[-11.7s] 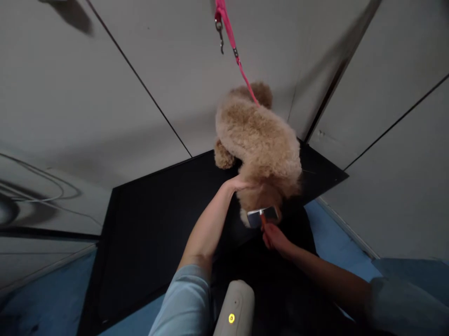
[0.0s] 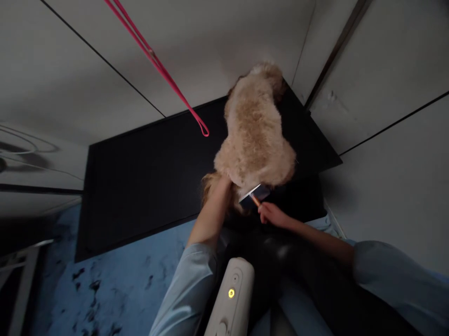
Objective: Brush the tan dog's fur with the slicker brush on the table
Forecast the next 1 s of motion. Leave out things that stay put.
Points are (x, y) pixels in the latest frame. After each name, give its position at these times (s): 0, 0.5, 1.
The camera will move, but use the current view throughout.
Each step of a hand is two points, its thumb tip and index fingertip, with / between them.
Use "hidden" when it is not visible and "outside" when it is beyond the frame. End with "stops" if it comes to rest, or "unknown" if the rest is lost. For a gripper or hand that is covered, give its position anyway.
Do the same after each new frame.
slicker brush with orange handle: (255, 197) (267, 206) (270, 146)
right hand: (255, 203)/(259, 208) (269, 215)/(271, 218) (275, 158)/(273, 156)

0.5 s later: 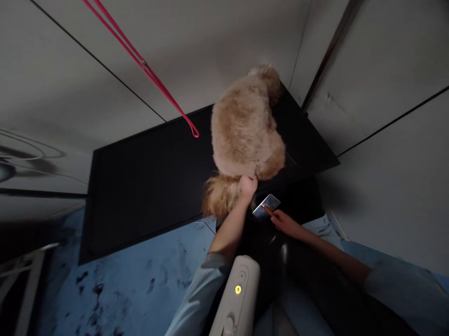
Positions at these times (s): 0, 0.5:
slicker brush with orange handle: (267, 208) (268, 149)
right hand: (269, 218)/(271, 221) (274, 161)/(271, 159)

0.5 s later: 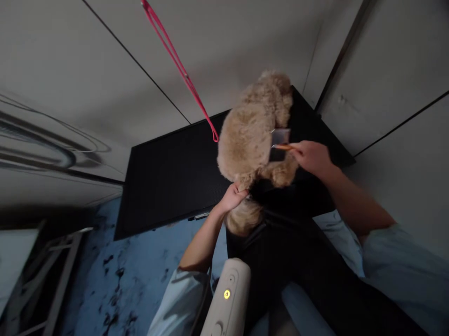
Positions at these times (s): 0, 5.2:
slicker brush with orange handle: (280, 146) (283, 188)
right hand: (285, 156)/(283, 155) (283, 207)/(283, 213)

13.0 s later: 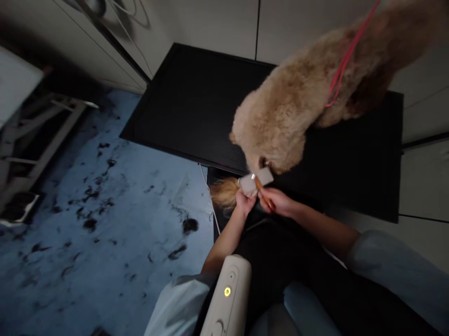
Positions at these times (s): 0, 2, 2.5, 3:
slicker brush with orange handle: (257, 183) (343, 193) (286, 194) (298, 189)
right hand: (255, 187)/(259, 196) (342, 197)/(331, 197) (311, 200)/(309, 203) (304, 197)/(303, 202)

